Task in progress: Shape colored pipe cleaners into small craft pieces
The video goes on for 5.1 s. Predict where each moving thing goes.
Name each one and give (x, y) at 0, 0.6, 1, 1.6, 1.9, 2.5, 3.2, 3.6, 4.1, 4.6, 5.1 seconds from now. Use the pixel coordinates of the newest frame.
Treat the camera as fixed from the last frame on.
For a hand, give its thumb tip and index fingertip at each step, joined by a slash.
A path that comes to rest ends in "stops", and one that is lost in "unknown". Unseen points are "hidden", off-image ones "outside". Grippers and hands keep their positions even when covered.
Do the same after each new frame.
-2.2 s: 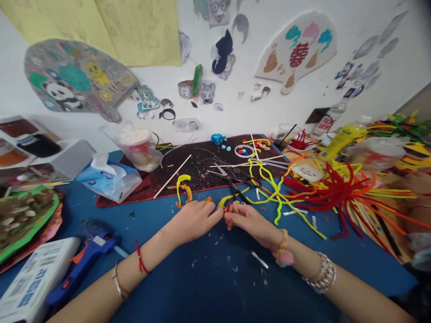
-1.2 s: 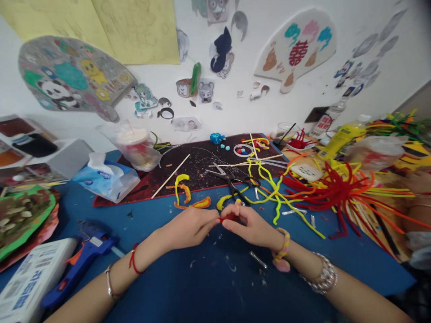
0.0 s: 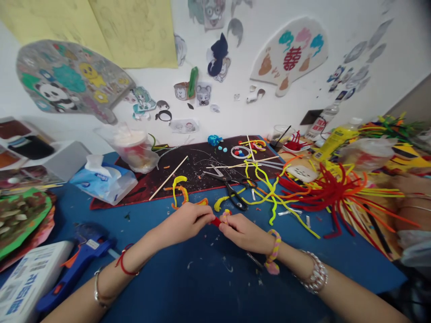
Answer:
small red pipe cleaner piece: (216, 222) (218, 215) (220, 216) (220, 207) (217, 208) (214, 213) (245, 177) (326, 146) (313, 156) (306, 155) (306, 155)
left hand: (213, 217)/(210, 226) (216, 211)/(212, 218) (215, 211)/(214, 218) (216, 208)/(216, 211) (221, 212)/(216, 217) (218, 216)/(214, 223) (216, 207)/(217, 216) (226, 223)/(221, 228) (228, 225)/(222, 230) stops
right hand: (221, 226)/(233, 234) (222, 219)/(228, 233) (224, 221)/(223, 236) (225, 213)/(217, 227) (220, 218)/(218, 235) (217, 222)/(223, 235) (249, 186)/(238, 188) (320, 159)/(315, 157) (311, 161)/(307, 162) (305, 162)/(301, 162) (304, 163)/(298, 162)

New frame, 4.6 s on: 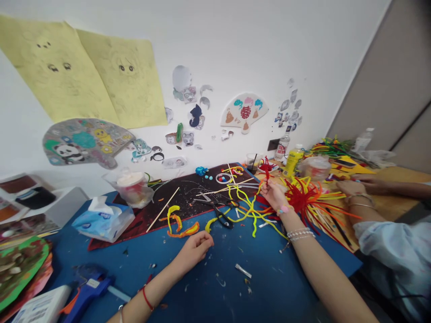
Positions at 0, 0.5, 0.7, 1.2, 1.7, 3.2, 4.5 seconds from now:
small red pipe cleaner piece: (267, 176) (266, 176) (245, 184) (204, 222) (208, 227) (210, 231) (208, 235)
left hand: (215, 238)/(212, 245) (215, 239)/(212, 246) (210, 232)/(211, 237) (203, 224)/(204, 228) (205, 227)/(206, 232) (211, 235)/(212, 240) (207, 241)/(209, 244)
right hand: (268, 181)/(266, 181) (266, 181)/(263, 182) (249, 189)/(246, 192) (210, 229)/(211, 238) (209, 229)/(211, 231) (211, 226)/(211, 230) (211, 232)/(212, 228)

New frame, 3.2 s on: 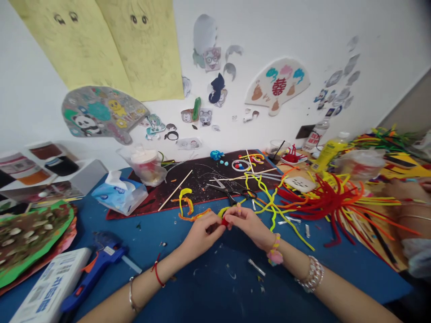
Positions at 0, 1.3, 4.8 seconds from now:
small red pipe cleaner piece: (224, 222) (222, 226) (230, 212)
left hand: (225, 226)/(225, 231) (220, 231)/(222, 235) (222, 228)/(221, 219)
right hand: (227, 218)/(225, 221) (226, 224)/(227, 219) (236, 208)/(235, 205)

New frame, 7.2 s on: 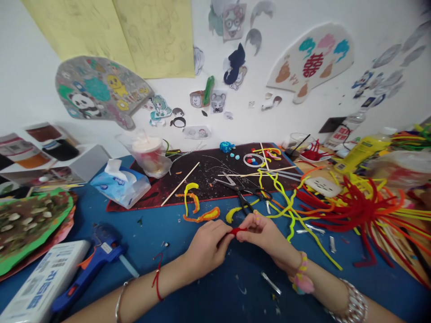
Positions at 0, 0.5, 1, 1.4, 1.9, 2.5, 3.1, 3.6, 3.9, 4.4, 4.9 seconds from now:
small red pipe cleaner piece: (236, 231) (238, 228) (237, 232) (238, 241) (237, 238) (236, 236) (237, 237) (239, 229) (241, 239) (237, 227) (240, 234)
left hand: (232, 236)/(235, 236) (235, 234)/(236, 242) (239, 238)/(236, 238) (237, 240)/(235, 243) (241, 240)/(237, 243) (239, 237)/(237, 240) (238, 236)/(235, 241) (241, 240)/(238, 239) (242, 246)/(239, 250) (231, 225)/(232, 228) (237, 234)/(235, 238)
right hand: (237, 235)/(242, 230) (240, 230)/(239, 222) (239, 232)/(241, 218) (243, 236)/(244, 221) (242, 234)/(246, 223) (241, 232)/(250, 226) (244, 236)/(247, 223) (243, 228)/(239, 219) (243, 233)/(241, 233) stops

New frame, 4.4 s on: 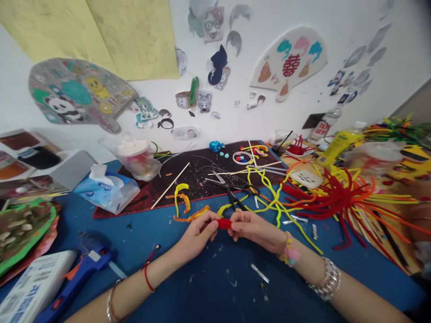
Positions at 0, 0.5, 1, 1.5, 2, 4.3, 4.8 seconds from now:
small red pipe cleaner piece: (224, 223) (227, 229) (229, 234) (226, 233) (224, 228) (227, 235) (227, 235)
smartphone in a light case: hidden hidden hidden hidden hidden (288, 178) (279, 185)
left hand: (218, 222)/(220, 225) (223, 229)/(223, 234) (225, 235)/(225, 240) (223, 232)/(225, 237) (222, 229)/(220, 235) (225, 237)/(224, 239) (226, 238)/(225, 240)
right hand: (233, 226)/(232, 228) (232, 227)/(230, 228) (233, 229)/(231, 234) (230, 229)/(230, 232) (228, 219)/(228, 227) (291, 174)/(288, 171) (282, 175)/(283, 167)

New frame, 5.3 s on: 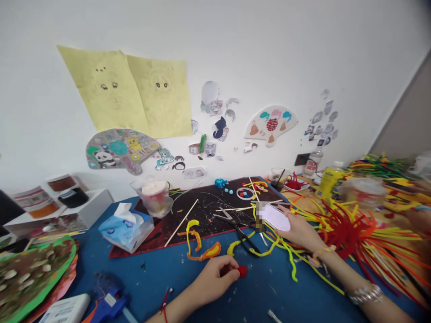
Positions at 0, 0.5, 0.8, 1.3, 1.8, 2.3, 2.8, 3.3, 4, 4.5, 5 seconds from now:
smartphone in a light case: (275, 218) (270, 212) (269, 213) (266, 217) (273, 220) (277, 220) (277, 220) (278, 220) (262, 177) (250, 171) (240, 166)
right hand: (278, 229)/(278, 209) (274, 223)/(275, 205) (272, 225)/(274, 211) (269, 230)/(274, 217) (272, 232)/(281, 218) (275, 233)/(284, 217) unknown

